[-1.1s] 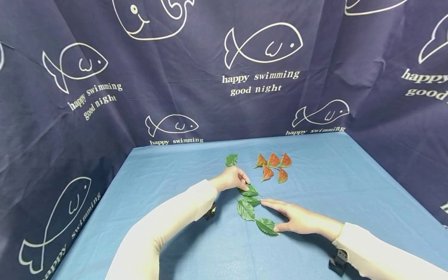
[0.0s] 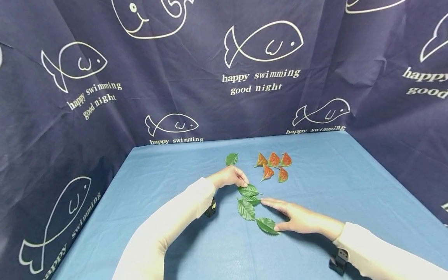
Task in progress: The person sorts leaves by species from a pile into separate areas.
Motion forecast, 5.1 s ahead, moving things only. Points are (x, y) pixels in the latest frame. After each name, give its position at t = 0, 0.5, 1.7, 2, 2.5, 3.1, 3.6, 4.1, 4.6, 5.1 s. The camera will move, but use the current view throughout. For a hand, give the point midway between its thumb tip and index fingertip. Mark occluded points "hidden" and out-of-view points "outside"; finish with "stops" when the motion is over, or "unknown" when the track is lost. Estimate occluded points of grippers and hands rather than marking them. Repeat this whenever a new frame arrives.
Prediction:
green oval leaf: (249, 191) (249, 188) (244, 176) (239, 168) (236, 165) (229, 160) (221, 160) (221, 157) (220, 158) (216, 159)
left hand: (252, 185) (251, 184) (245, 171) (240, 165) (236, 163) (227, 159) (220, 159) (221, 157) (220, 156) (217, 157)

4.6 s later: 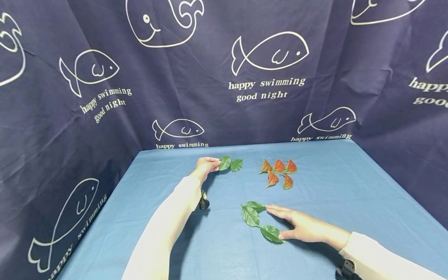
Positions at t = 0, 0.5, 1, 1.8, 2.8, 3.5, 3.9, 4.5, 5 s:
left hand: (225, 162) (222, 163) (222, 165) (221, 163) (242, 173) (258, 197) (259, 204) (258, 207) (255, 203)

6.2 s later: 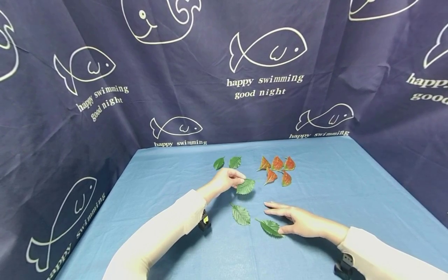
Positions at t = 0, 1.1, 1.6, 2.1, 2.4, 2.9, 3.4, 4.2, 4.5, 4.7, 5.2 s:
green serrated leaf: (246, 187) (242, 176) (244, 176) (246, 174) (244, 176) (244, 177) stops
left hand: (249, 181) (243, 172) (245, 174) (246, 173) (245, 174) (243, 178) (242, 180) (240, 188) (243, 194) (246, 202) (252, 210)

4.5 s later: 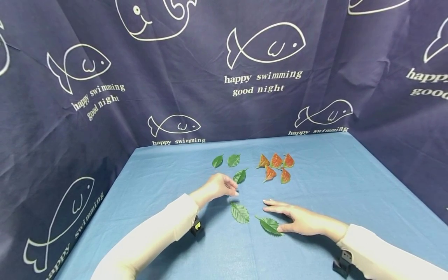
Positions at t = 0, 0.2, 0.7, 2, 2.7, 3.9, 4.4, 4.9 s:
pale green veined leaf: (240, 212) (240, 212) (241, 215) (237, 215) (235, 211) (219, 193) (213, 184) (211, 182)
dark green serrated leaf: (270, 226) (270, 226) (270, 226) (270, 226) (270, 227) (251, 198) (242, 186) (233, 178)
left hand: (242, 192) (245, 200) (251, 208) (242, 211) (238, 207) (219, 191) (213, 183) (211, 182)
right hand: (273, 220) (273, 221) (273, 221) (277, 226) (281, 227) (261, 200) (253, 190) (242, 181)

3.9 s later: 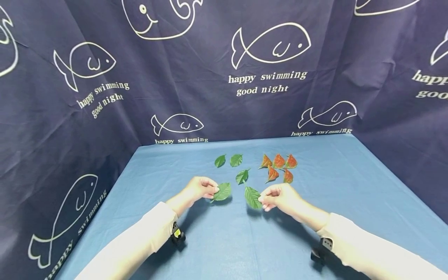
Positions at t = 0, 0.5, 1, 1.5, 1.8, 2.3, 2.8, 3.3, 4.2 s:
pale green veined leaf: (222, 192) (216, 183) (213, 182) (212, 180) (211, 177) (209, 176) stops
dark green serrated leaf: (253, 198) (245, 186) (235, 177) (231, 173) (227, 175) stops
left hand: (222, 190) (216, 183) (213, 182) (212, 179) (210, 177) (210, 175) stops
right hand: (264, 200) (256, 191) (245, 181) (240, 177) (236, 178) (235, 178) (234, 177) (232, 177) (236, 174)

